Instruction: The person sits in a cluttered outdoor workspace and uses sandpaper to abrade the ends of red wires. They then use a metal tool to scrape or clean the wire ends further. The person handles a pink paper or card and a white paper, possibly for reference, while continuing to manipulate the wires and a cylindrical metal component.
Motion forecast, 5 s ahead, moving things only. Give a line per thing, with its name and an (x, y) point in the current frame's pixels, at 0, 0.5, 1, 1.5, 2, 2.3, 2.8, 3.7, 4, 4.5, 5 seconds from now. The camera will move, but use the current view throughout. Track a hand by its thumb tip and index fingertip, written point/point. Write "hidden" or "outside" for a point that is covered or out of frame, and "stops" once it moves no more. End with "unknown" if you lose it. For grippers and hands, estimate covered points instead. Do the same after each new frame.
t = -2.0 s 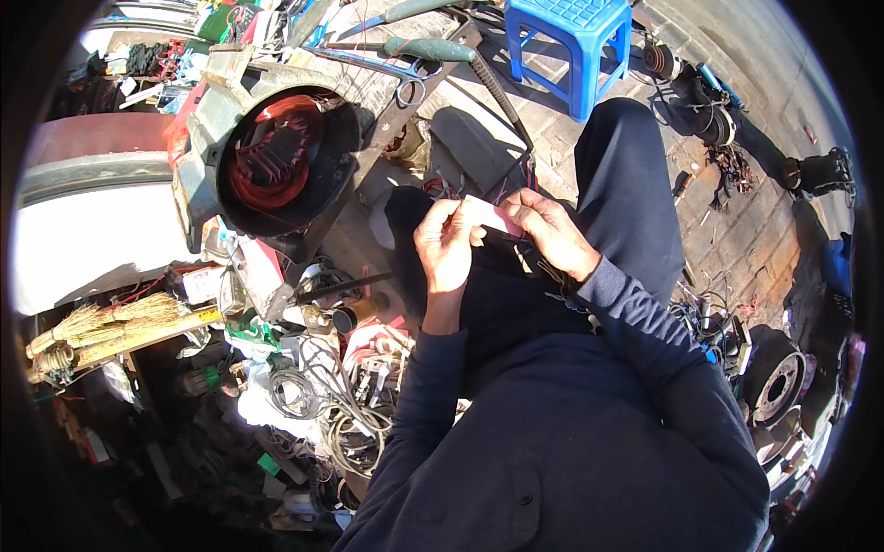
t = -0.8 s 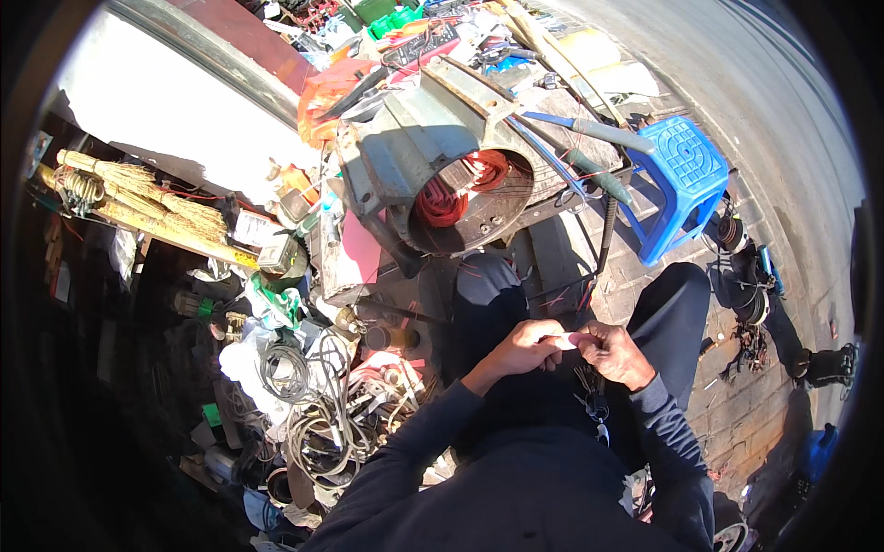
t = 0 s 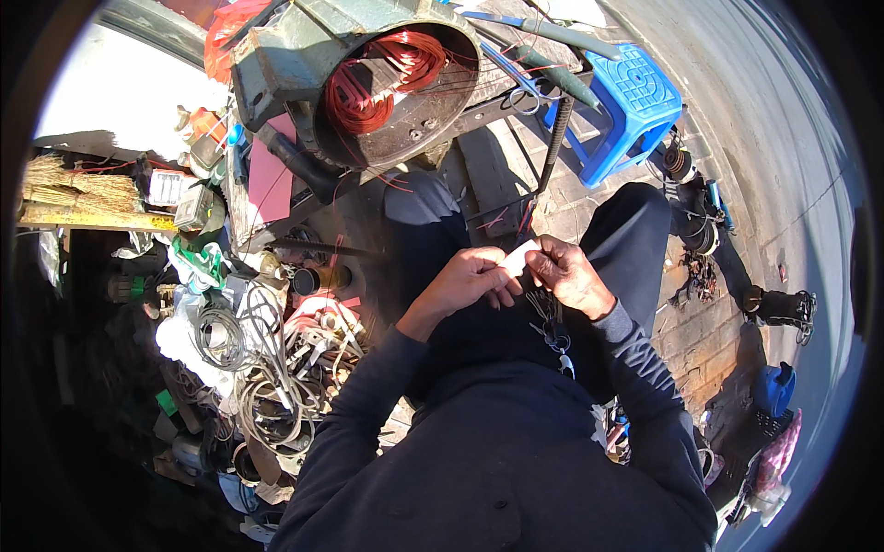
small pink paper strip: (518, 258) (521, 253) (517, 252) (519, 251) (520, 251) (525, 252) (485, 254) (337, 282) (344, 293) (429, 292) (472, 268)
long knife with dark handle: (290, 157) (290, 157) (290, 157) (290, 157) (290, 157) (290, 157) (290, 157) (274, 132) (232, 148) (478, 304) (476, 271)
left hand: (511, 271)/(513, 280) (516, 267)/(519, 273) (513, 269)/(520, 267) (512, 268)/(516, 270) (513, 272)/(521, 258) (512, 271)/(528, 262) (475, 248)/(495, 244) (339, 297)/(347, 282) (347, 305)/(348, 285) (426, 306)/(426, 272) (464, 282)/(474, 251)
right hand: (528, 253)/(528, 262) (528, 247)/(526, 257) (528, 244)/(526, 255) (528, 242)/(526, 253) (532, 237)/(529, 246) (536, 242)/(533, 250) (489, 230)/(502, 230) (296, 159)/(301, 123) (268, 191)/(290, 149) (501, 339)/(497, 308) (500, 299)/(512, 290)

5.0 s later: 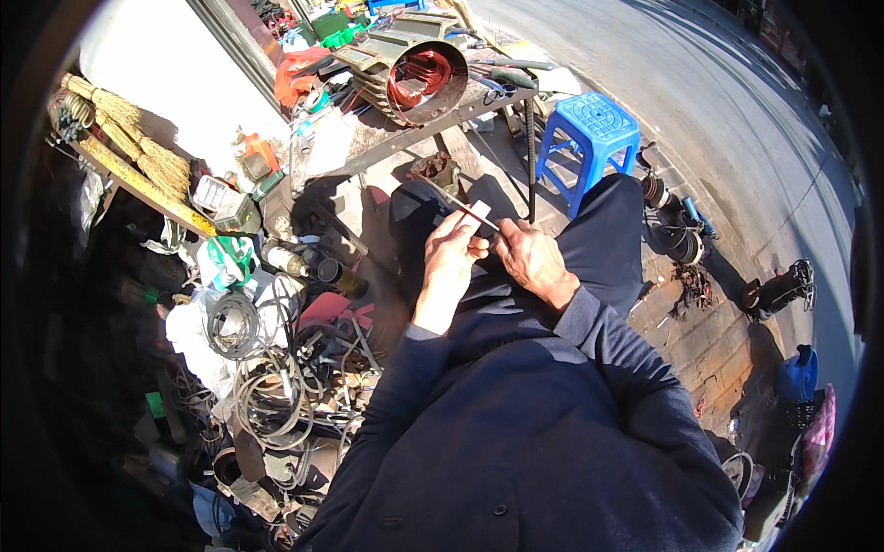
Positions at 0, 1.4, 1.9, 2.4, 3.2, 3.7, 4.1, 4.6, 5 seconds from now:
long knife with dark handle: (477, 217) (473, 218) (509, 187) (517, 199) (513, 188) (508, 185) (483, 203) (459, 220) (455, 224)
left hand: (468, 224)/(474, 207) (460, 231)/(471, 209) (467, 232)/(477, 220) (466, 208)/(473, 202) (482, 234)/(493, 228) (469, 233)/(489, 213) (460, 227)/(476, 206) (451, 225)/(466, 208) (448, 225)/(464, 208)
right hand: (497, 238)/(506, 233) (494, 238)/(497, 226) (517, 214)/(521, 219) (497, 221)/(497, 223) (497, 219)/(501, 226) (496, 220)/(501, 228) (496, 226)/(513, 232) (478, 242)/(497, 246) (475, 242)/(492, 245)

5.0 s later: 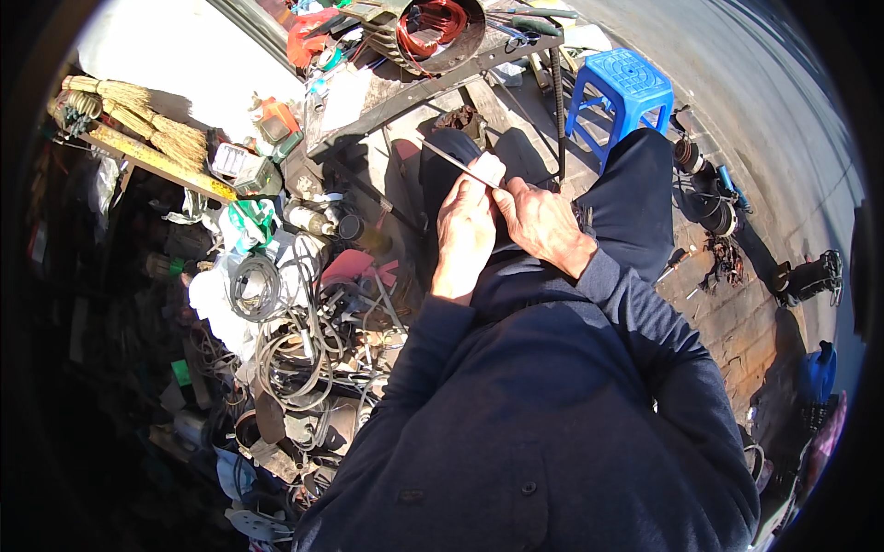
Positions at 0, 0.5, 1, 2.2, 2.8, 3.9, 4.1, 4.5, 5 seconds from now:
small pink paper strip: (485, 171) (488, 172) (487, 167) (488, 193) (415, 185) (330, 107) (329, 115) (332, 110) (351, 131)
long knife with dark handle: (477, 177) (480, 166) (481, 163) (501, 155) (414, 154) (365, 63) (347, 58) (342, 60) (360, 75)
left hand: (468, 177)/(486, 159) (468, 182)/(485, 162) (466, 178)/(484, 160) (476, 197)/(488, 192) (399, 180)/(408, 179) (331, 130)/(339, 129) (334, 130)/(340, 130) (335, 129)/(342, 130) (329, 131)/(331, 122)
right hand: (498, 195)/(517, 199) (502, 187)/(521, 195) (506, 186)/(526, 192) (509, 183)/(532, 187) (435, 186)/(452, 194) (374, 89)/(388, 84) (367, 70)/(374, 62) (366, 73)/(365, 60) (360, 124)/(383, 128)

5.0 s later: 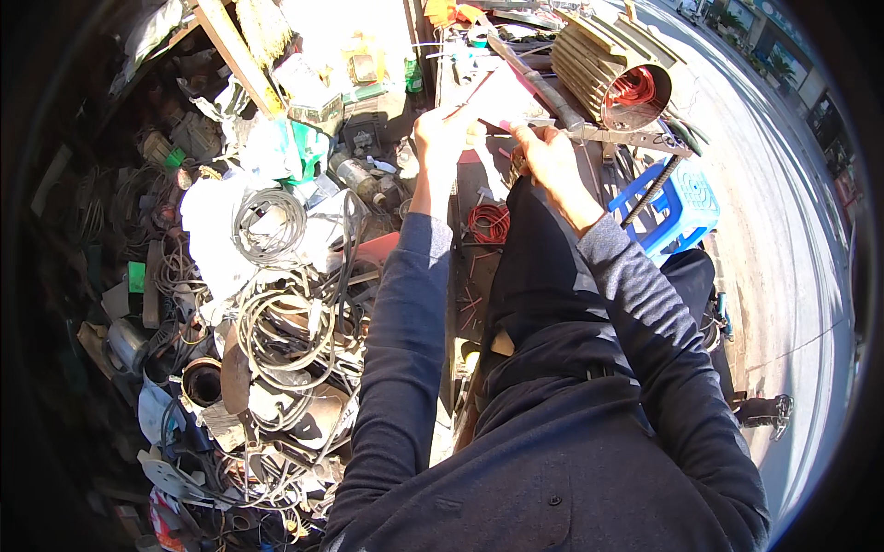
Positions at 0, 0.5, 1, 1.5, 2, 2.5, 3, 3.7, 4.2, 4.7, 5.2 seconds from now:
small pink paper strip: (495, 124) (516, 116) (513, 133) (532, 152) (551, 212) (555, 235) (555, 238) (559, 235) (565, 246) (582, 256) (581, 270)
large pink paper sheet: (500, 97) (500, 97) (512, 97) (508, 103) (549, 165) (561, 186) (564, 190) (590, 189) (613, 216) (615, 219) (609, 226)
left hand: (473, 111)/(473, 102) (483, 89)/(460, 99) (491, 97)/(463, 99) (482, 109)/(471, 115) (514, 199)/(514, 200) (527, 225)/(529, 225) (526, 229)/(531, 226) (565, 233)/(568, 232) (562, 245)/(566, 233) (540, 234)/(555, 243) (568, 257)/(565, 265)
right hand: (513, 125)/(523, 141) (537, 126)/(538, 135) (536, 143)/(533, 151) (559, 162)/(557, 173) (582, 212)/(578, 218) (579, 235)/(576, 244) (584, 235)/(583, 253) (584, 235)/(577, 249) (574, 246)/(574, 246) (605, 264)/(596, 258) (601, 274)/(594, 263)

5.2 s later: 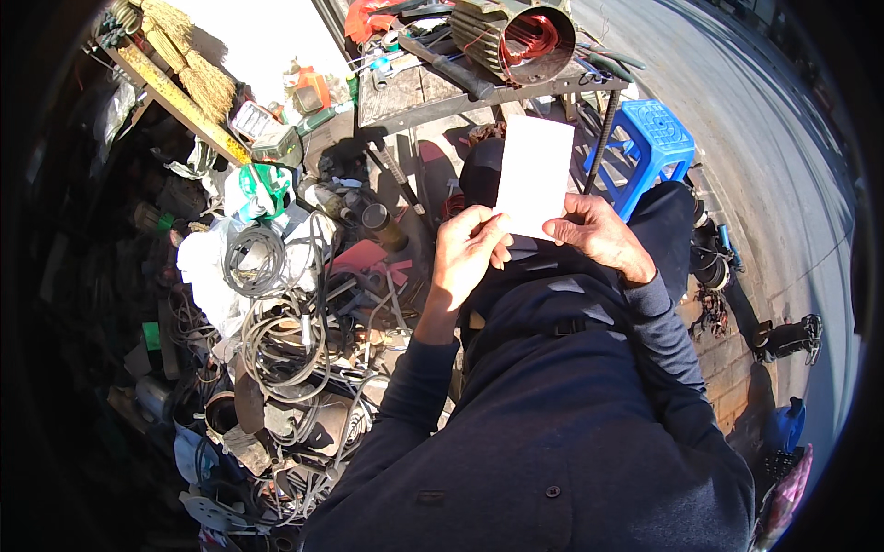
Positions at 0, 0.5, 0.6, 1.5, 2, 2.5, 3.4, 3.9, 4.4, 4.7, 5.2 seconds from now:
small pink paper strip: (525, 228) (526, 231) (525, 231) (514, 225) (516, 224) (517, 230) (517, 224) (509, 224) (504, 209) (502, 185) (498, 188)
large pink paper sheet: (533, 175) (527, 182) (525, 182) (508, 177) (512, 175) (508, 179) (490, 176) (477, 179) (465, 171) (457, 151) (453, 153)
long metal scissors: (587, 68) (587, 68) (587, 68) (587, 68) (587, 68) (587, 68) (587, 68) (585, 60) (613, 117) (600, 235) (565, 243)
left hand: (504, 218)/(507, 227) (501, 223)/(505, 233) (500, 223)/(505, 233) (487, 219)/(495, 224) (488, 219)/(495, 223) (497, 224)/(503, 223) (511, 220)/(510, 214) (501, 222)/(502, 220) (492, 208)/(494, 205) (489, 191)/(487, 186) (486, 190)/(485, 186)
right hand: (546, 227)/(540, 218) (542, 227)/(543, 229) (542, 227)/(545, 232) (537, 222)/(538, 232) (539, 222)/(541, 231) (538, 227)/(540, 235) (554, 170)/(555, 180) (590, 77)/(595, 72) (632, 154)/(632, 158) (625, 299)/(618, 285) (602, 326)/(592, 304)

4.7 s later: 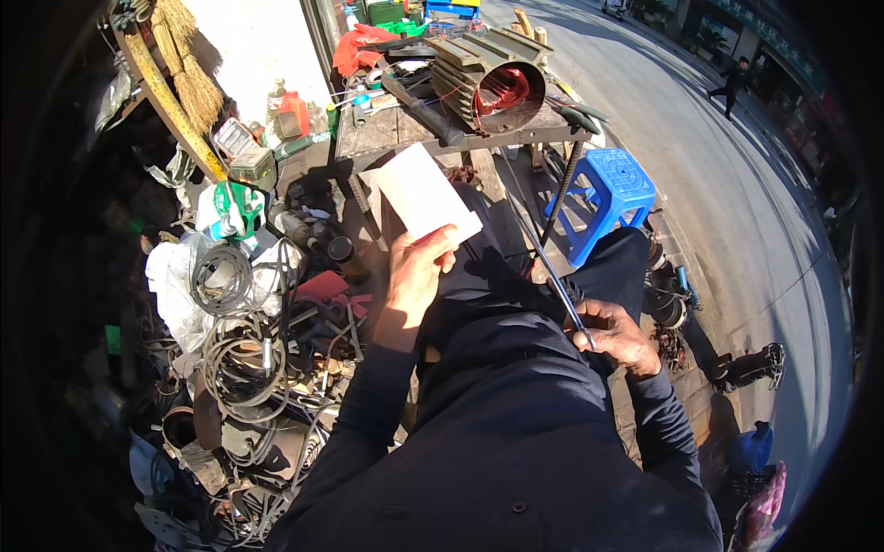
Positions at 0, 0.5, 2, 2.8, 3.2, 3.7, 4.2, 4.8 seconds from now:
small pink paper strip: (463, 228) (459, 230) (460, 243) (400, 154) (379, 205) (360, 258) (347, 299) (397, 289)
large pink paper sheet: (424, 193) (421, 195) (425, 204) (384, 124) (373, 109) stops
long metal scissors: (551, 276) (518, 283) (516, 288) (523, 273) (526, 273) (523, 283) (482, 273) (466, 254)
left hand: (451, 233)/(449, 228) (448, 232)/(448, 228) (452, 241)/(453, 237) (384, 147)/(388, 150) (370, 112)/(353, 124) (335, 153)/(337, 147) (356, 304)/(361, 307) (403, 295)/(407, 296)
right hand: (574, 335)/(569, 322) (551, 360)/(544, 340) (539, 359)/(541, 343) (541, 342)/(542, 338) (540, 342)/(542, 335) (537, 342)/(540, 335) (515, 324)/(517, 317) (507, 281)/(511, 269)

